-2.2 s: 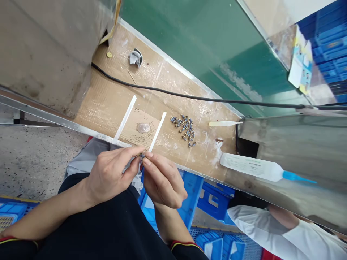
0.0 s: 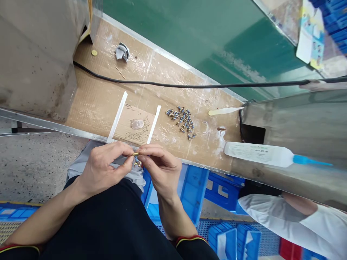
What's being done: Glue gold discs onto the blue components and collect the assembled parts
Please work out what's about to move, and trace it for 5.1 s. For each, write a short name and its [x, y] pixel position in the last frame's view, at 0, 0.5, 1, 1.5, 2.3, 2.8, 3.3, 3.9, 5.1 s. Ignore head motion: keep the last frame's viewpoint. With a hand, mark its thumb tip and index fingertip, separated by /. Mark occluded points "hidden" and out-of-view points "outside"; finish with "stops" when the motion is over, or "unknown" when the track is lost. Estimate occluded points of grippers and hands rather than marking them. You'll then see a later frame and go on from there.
blue component with gold disc attached: [137, 159] [138, 156] [154, 163] [201, 166] hidden hidden hidden hidden hidden
small blue and metal component: hidden hidden hidden hidden hidden hidden [206, 133] [195, 134] hidden
left hand: [130, 154]/[135, 158] [132, 152]/[135, 156] [150, 162]/[146, 159] [151, 160]/[145, 156] [154, 161]/[145, 156] [150, 160]/[143, 156] [153, 159]/[145, 156] [140, 156]/[135, 156] outside
right hand: [138, 155]/[139, 154] [140, 153]/[141, 151] [158, 165]/[160, 162] [202, 162]/[201, 163] [190, 156]/[194, 158] [188, 156]/[193, 158] [198, 157]/[199, 160] [201, 139]/[197, 135] unknown

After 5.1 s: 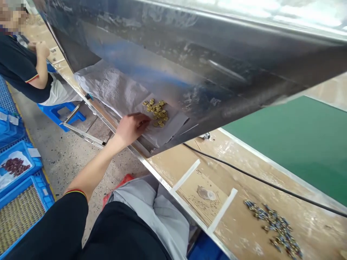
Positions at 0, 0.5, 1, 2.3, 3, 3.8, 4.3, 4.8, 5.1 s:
small blue and metal component: hidden hidden outside [220, 226] [234, 206] [222, 196] stops

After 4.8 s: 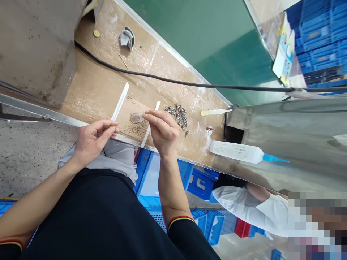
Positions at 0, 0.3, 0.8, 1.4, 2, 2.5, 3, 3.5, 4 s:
small blue and metal component: [141, 117] [141, 117] [143, 118] [142, 118] [142, 119] [151, 133] [144, 140] [138, 143] [137, 143]
gold disc: hidden hidden hidden hidden [113, 128] [123, 135] [133, 140] [132, 142] [133, 143]
left hand: [115, 127]/[118, 125] [115, 128]/[117, 125] [115, 128]/[117, 125] [116, 128]/[118, 125] [116, 128]/[118, 123] [128, 139]/[129, 130] [135, 144]/[141, 135] [133, 145]/[142, 136] [133, 146]/[144, 136]
right hand: [150, 119]/[141, 118] [151, 119]/[141, 118] [150, 119]/[143, 118] [151, 119]/[144, 119] [150, 122]/[142, 120] [157, 132]/[155, 131] [148, 143]/[149, 141] [143, 144]/[142, 142] [142, 147]/[142, 144]

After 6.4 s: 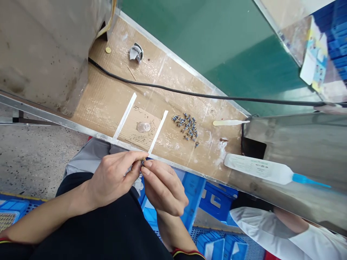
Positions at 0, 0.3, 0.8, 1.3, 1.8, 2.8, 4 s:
small blue and metal component: [143, 164] [146, 168] [148, 172] [149, 167] [148, 159] [158, 172] hidden
gold disc: [142, 162] [145, 161] [147, 166] [149, 164] [150, 163] [158, 171] hidden
left hand: [140, 160]/[149, 158] [141, 162]/[154, 148] [141, 164]/[160, 152] [141, 162]/[165, 153] [148, 162]/[156, 152] [160, 172]/[156, 153] [159, 188]/[156, 174]
right hand: [143, 173]/[147, 173] [151, 162]/[150, 158] [150, 164]/[149, 164] [148, 160]/[147, 161] [156, 159]/[151, 158] [164, 175]/[160, 172] [193, 173]/[195, 168]

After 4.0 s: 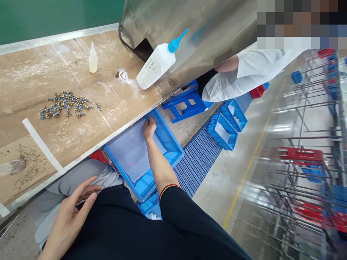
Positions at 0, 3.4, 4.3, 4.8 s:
small white glue bottle: hidden outside [34, 161] [28, 162]
left hand: [97, 194]/[96, 178] outside [32, 211]/[2, 221] [40, 203]/[30, 205]

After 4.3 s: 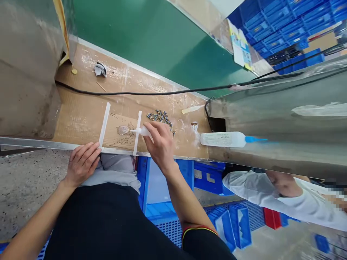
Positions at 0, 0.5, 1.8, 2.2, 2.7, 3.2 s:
small white glue bottle: [143, 131] [140, 129] [140, 129] [140, 129] [143, 134] [82, 177]
left hand: [98, 156]/[102, 149] [98, 154]/[104, 151] [99, 154]/[104, 151] [99, 153]/[104, 151] [99, 154]/[105, 150] [80, 179]/[74, 168]
right hand: [146, 132]/[142, 124] [148, 130]/[138, 120] [149, 131]/[138, 121] [150, 131]/[139, 121] [139, 137]/[139, 128] [72, 184]/[71, 171]

